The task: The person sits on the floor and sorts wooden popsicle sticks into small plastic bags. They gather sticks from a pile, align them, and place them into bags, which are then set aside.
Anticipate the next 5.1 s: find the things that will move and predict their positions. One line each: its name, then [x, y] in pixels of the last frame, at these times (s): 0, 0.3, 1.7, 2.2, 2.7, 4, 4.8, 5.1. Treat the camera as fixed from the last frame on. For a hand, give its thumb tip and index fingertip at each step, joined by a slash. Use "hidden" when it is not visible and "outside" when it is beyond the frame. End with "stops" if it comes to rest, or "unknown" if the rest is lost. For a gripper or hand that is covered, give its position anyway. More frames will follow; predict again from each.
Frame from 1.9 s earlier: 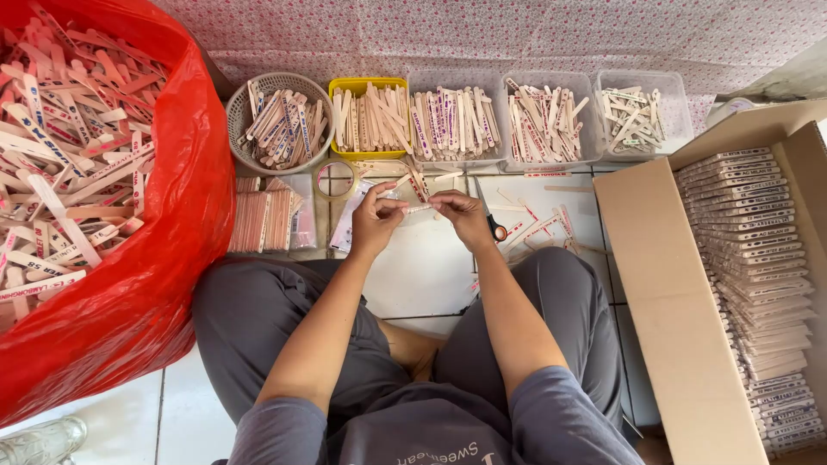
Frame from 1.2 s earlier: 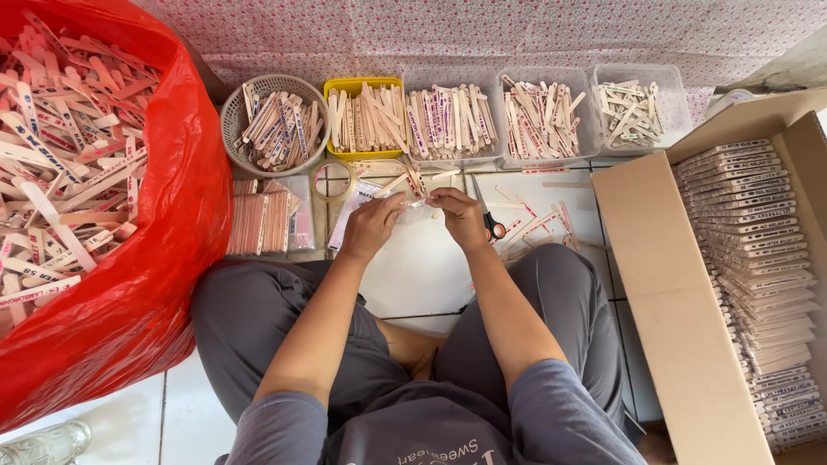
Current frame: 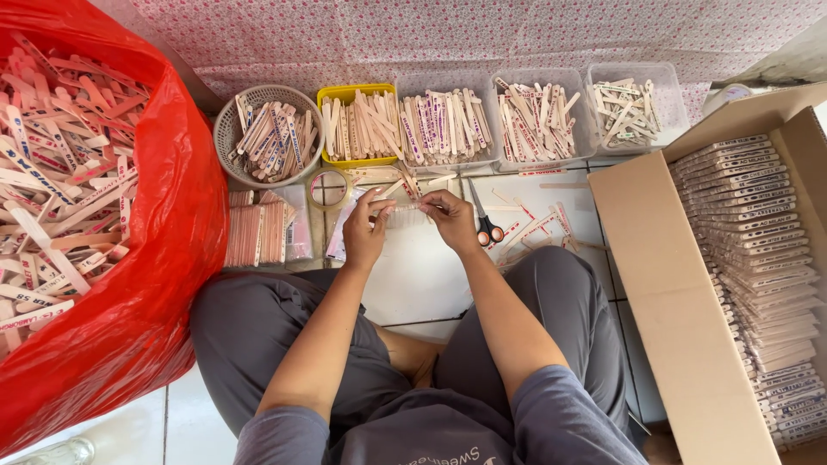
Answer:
left hand: [390, 207]/[383, 190] [390, 209]/[378, 186] [405, 201]/[395, 171] [405, 208]/[398, 181] [406, 210]/[399, 184] [406, 212]/[403, 192] [401, 214]/[400, 192] [398, 216]/[398, 193]
right hand: [420, 205]/[421, 199] [417, 206]/[417, 193] [426, 202]/[416, 206] [424, 205]/[417, 207] [411, 203]/[413, 200] [407, 209]/[408, 212] stops

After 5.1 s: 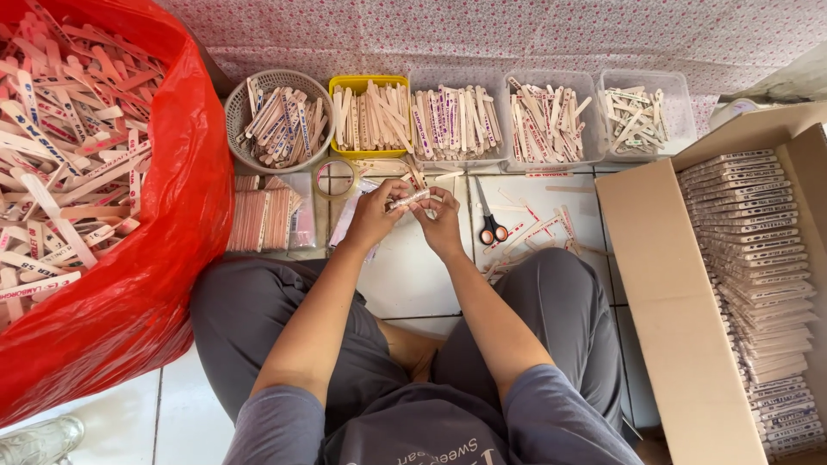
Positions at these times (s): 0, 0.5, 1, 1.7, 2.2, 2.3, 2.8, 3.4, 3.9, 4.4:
clear bag of popsicle sticks: [410, 200] [407, 200] [408, 213] [406, 205] [410, 211] [410, 214] [371, 205] [260, 210] stops
large bunch of loose popsicle sticks: [534, 235] [534, 235] [534, 235] [534, 235] [534, 235] [534, 235] [534, 235] [534, 235] [534, 235] [554, 254]
left hand: [405, 211]/[406, 188] [403, 211]/[405, 183] [402, 205]/[397, 199] [384, 191]/[399, 191] [397, 197]/[398, 197] [403, 203]/[400, 201] [372, 203]/[362, 195] [303, 166]/[299, 151] [461, 260]/[471, 234] [514, 294]/[536, 251]
right hand: [411, 205]/[413, 209] [412, 205]/[435, 204] [406, 215]/[412, 206] [410, 213]/[418, 182] [412, 216]/[417, 210] [413, 217]/[418, 211] [373, 220]/[376, 209] [362, 196]/[357, 189] [550, 222]/[561, 211] [548, 279]/[574, 242]

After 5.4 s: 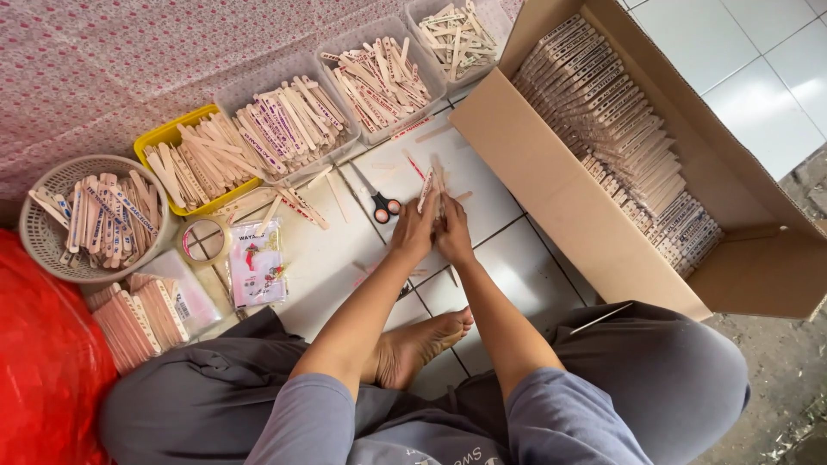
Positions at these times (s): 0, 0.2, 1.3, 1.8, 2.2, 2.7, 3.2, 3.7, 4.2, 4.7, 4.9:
large bunch of loose popsicle sticks: [433, 196] [424, 198] [359, 246] [334, 250] stops
left hand: [428, 236]/[431, 190] [427, 222]/[409, 184] [373, 248]/[373, 232] [316, 292]/[290, 267] [324, 286]/[300, 265] [335, 262]/[315, 248] [314, 253]/[307, 241] [319, 256]/[315, 245] [282, 214]/[286, 205] [259, 217]/[264, 215] [258, 219]/[264, 215]
right hand: [437, 222]/[443, 193] [453, 214]/[454, 195] [435, 169]/[427, 135] [401, 160]/[384, 133] [403, 179]/[401, 172] [372, 168]/[364, 157] [314, 194]/[310, 192] [267, 201]/[255, 202] [337, 210]/[327, 204] [299, 235]/[289, 221] [308, 234]/[305, 225]

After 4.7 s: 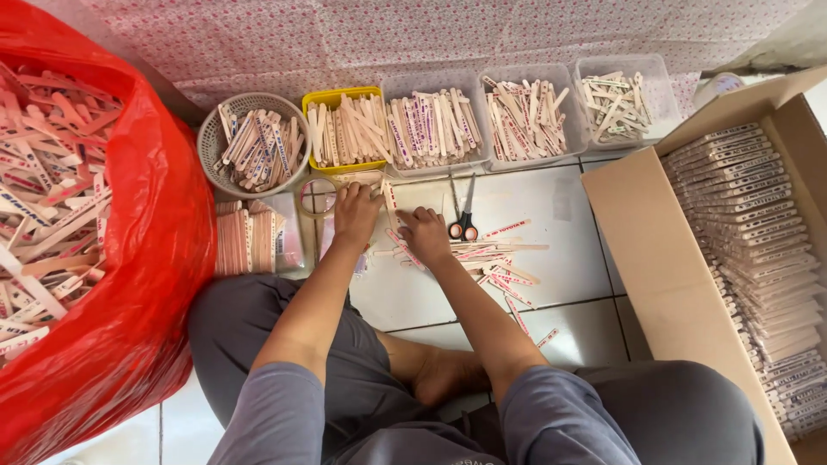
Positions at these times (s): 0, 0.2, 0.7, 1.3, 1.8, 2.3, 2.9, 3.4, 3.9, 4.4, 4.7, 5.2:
few red-printed popsicle sticks: [390, 200] [390, 200] [390, 200] [390, 200] [398, 201] [418, 194] [400, 202] [423, 224] [424, 213] hidden hidden hidden
left hand: [376, 200]/[380, 200] [374, 202]/[380, 201] [374, 208]/[382, 197] [382, 196]/[381, 193] [373, 207]/[365, 206] [360, 188]/[352, 175] [405, 202]/[408, 195] [422, 223]/[423, 222] [417, 225]/[415, 215] [441, 261]/[438, 218] [415, 282]/[438, 221] [427, 260]/[436, 220]
right hand: [400, 230]/[397, 213] [409, 232]/[410, 223] [432, 216]/[429, 211] [453, 212]/[443, 213] [417, 224]/[417, 225] [430, 220]/[429, 214] [431, 211]/[429, 205] [442, 222]/[440, 215] [498, 210]/[494, 198] [489, 243]/[485, 235] [513, 302]/[508, 227] [499, 285]/[504, 225]

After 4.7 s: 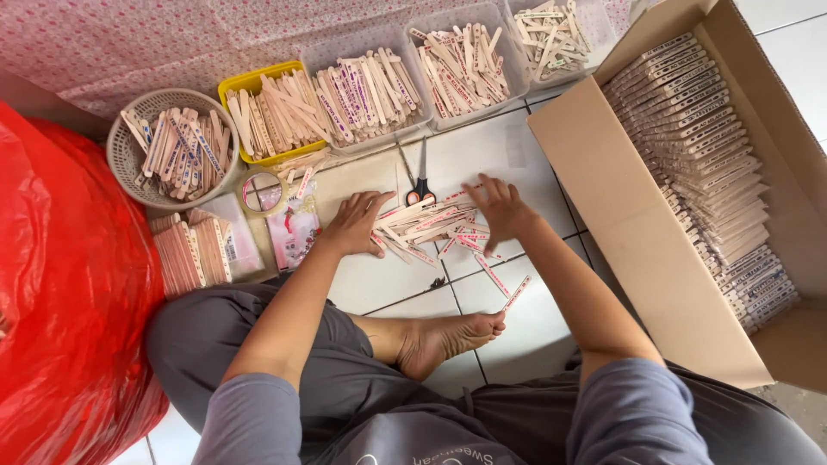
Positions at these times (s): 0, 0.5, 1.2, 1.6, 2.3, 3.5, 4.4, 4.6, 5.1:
large bunch of loose popsicle sticks: [428, 225] [429, 220] [434, 211] [426, 209] [439, 219] [430, 219] [417, 165] [418, 167] [393, 175]
left hand: [381, 260]/[392, 193] [390, 235]/[390, 192] [387, 229]/[390, 192] [400, 238]/[399, 191] [422, 249]/[422, 189] [419, 233]/[416, 211] [403, 191]/[391, 174] [420, 187]/[402, 173] [400, 181]/[391, 178]
right hand: [481, 259]/[464, 186] [466, 246]/[460, 184] [450, 266]/[451, 242] [434, 247]/[439, 190] [434, 244]/[433, 177] [461, 190]/[445, 167] [474, 213]/[478, 190] [475, 207]/[479, 192] [456, 224]/[462, 199]

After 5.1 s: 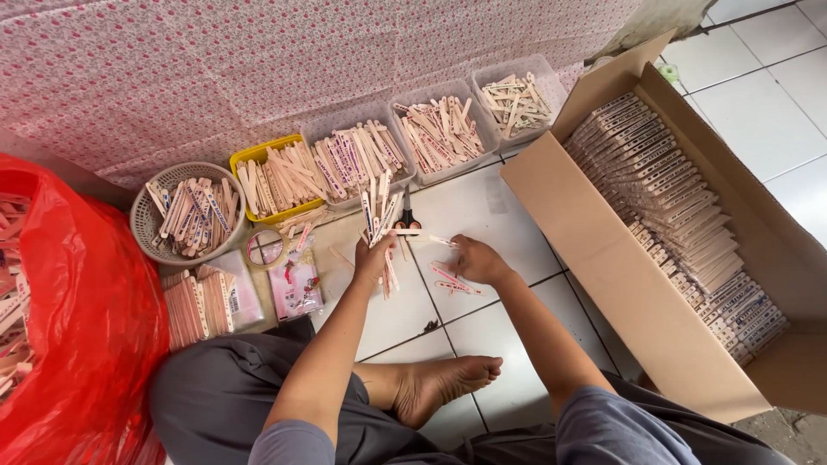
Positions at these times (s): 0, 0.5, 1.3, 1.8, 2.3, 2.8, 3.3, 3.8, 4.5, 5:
large bunch of loose popsicle sticks: [380, 222] [367, 228] [372, 239] [368, 234] [364, 236] [361, 235] [357, 235] [347, 240] [345, 238] [350, 246]
small bunch of popsicle sticks: hidden [471, 227] [465, 218] [511, 222] [440, 242] [489, 225] [524, 216] [500, 210] [440, 228] [397, 241]
left hand: [393, 233]/[385, 231] [385, 225]/[380, 224] [389, 245]/[380, 244] [384, 242]/[375, 241] [381, 242]/[372, 241] [377, 242]/[368, 242] [374, 241]/[366, 242] [363, 241]/[354, 244] [362, 241]/[353, 243] [372, 263]/[364, 256]
right hand: [448, 269]/[452, 246] [450, 267]/[451, 259] [470, 231]/[476, 231] [497, 236]/[511, 240] [441, 253]/[442, 234] [493, 236]/[491, 225] [516, 228]/[521, 233] [495, 222]/[511, 223] [456, 248]/[460, 223] [405, 258]/[413, 250]

